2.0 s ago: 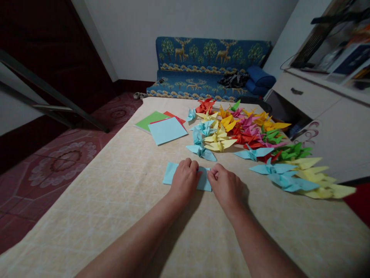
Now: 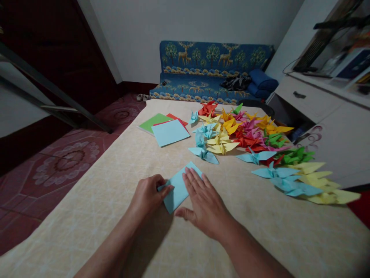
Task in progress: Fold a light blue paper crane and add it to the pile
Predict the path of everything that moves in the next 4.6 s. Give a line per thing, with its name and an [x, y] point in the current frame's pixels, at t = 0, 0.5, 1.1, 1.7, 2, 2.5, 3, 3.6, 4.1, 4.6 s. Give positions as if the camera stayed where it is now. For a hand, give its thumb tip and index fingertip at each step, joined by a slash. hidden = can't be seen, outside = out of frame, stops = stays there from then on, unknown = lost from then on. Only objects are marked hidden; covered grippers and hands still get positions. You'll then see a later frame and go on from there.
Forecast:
folded light blue paper: [181, 185] [181, 186] [185, 179] [193, 187] [189, 183] stops
left hand: [171, 185]/[165, 189] [171, 185]/[165, 189] [168, 170]/[168, 178] [176, 192]/[189, 180] [177, 194]/[191, 191] [188, 188]/[179, 191] [186, 181]/[179, 187] [186, 177]/[179, 185] [185, 179]/[178, 184] [185, 179]/[179, 177]
right hand: [175, 213]/[183, 175] [175, 208]/[182, 174] [200, 185]/[186, 185] [203, 183]/[196, 186] [195, 196]/[189, 193] [198, 184]/[201, 190] [204, 180]/[204, 186] [206, 177]/[205, 183] [205, 179]/[205, 183] [202, 178]/[203, 176]

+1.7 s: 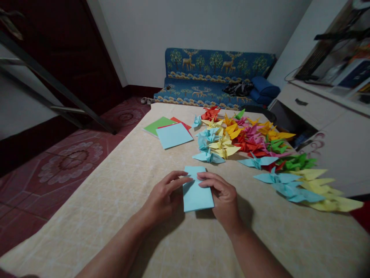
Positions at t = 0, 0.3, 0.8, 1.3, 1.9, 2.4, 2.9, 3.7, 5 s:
folded light blue paper: [197, 189] [193, 185] [194, 186] [195, 186] [195, 186] [195, 185] [194, 186] [195, 177] [197, 173]
left hand: [179, 193]/[193, 182] [180, 195]/[194, 193] [191, 190]/[182, 193] [189, 183]/[182, 189] [189, 179]/[182, 186] [188, 181]/[181, 186] [188, 181]/[182, 179] [191, 175]/[190, 178] [191, 175]/[187, 161]
right hand: [206, 186]/[199, 188] [198, 198]/[192, 195] [200, 187]/[204, 192] [207, 183]/[206, 189] [209, 179]/[207, 186] [207, 181]/[207, 186] [205, 181]/[206, 178] [204, 173]/[211, 173] [205, 170]/[206, 174]

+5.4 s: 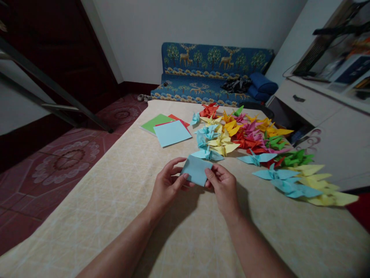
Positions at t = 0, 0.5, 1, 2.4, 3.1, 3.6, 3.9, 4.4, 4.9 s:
folded light blue paper: [197, 170] [193, 167] [196, 170] [194, 176] [194, 177] [194, 179] [194, 179] [193, 183] [194, 187]
left hand: [190, 173]/[185, 159] [188, 170]/[181, 159] [189, 172]/[185, 163] [190, 173]/[192, 178] [187, 171]/[186, 173] [188, 171]/[185, 176] [189, 172]/[185, 176] [187, 175]/[179, 172] [185, 180]/[192, 180]
right hand: [205, 168]/[206, 171] [209, 167]/[205, 168] [211, 170]/[208, 168] [201, 175]/[202, 180] [205, 171]/[206, 176] [205, 171]/[207, 178] [205, 171]/[208, 179] [203, 175]/[209, 174] [205, 180]/[200, 179]

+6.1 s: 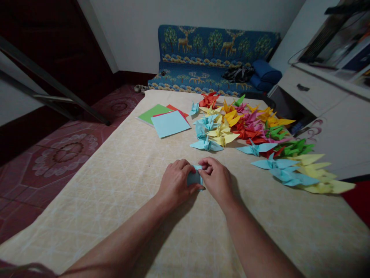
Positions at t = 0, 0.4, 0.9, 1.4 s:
folded light blue paper: [193, 177] [192, 177] [194, 165] [191, 161]
left hand: [203, 187]/[195, 173] [203, 190]/[194, 164] [194, 169]/[186, 175] [194, 165]/[189, 168]
right hand: [203, 170]/[199, 165] [201, 169]/[199, 165] [206, 159]/[209, 154] [192, 165]/[194, 171]

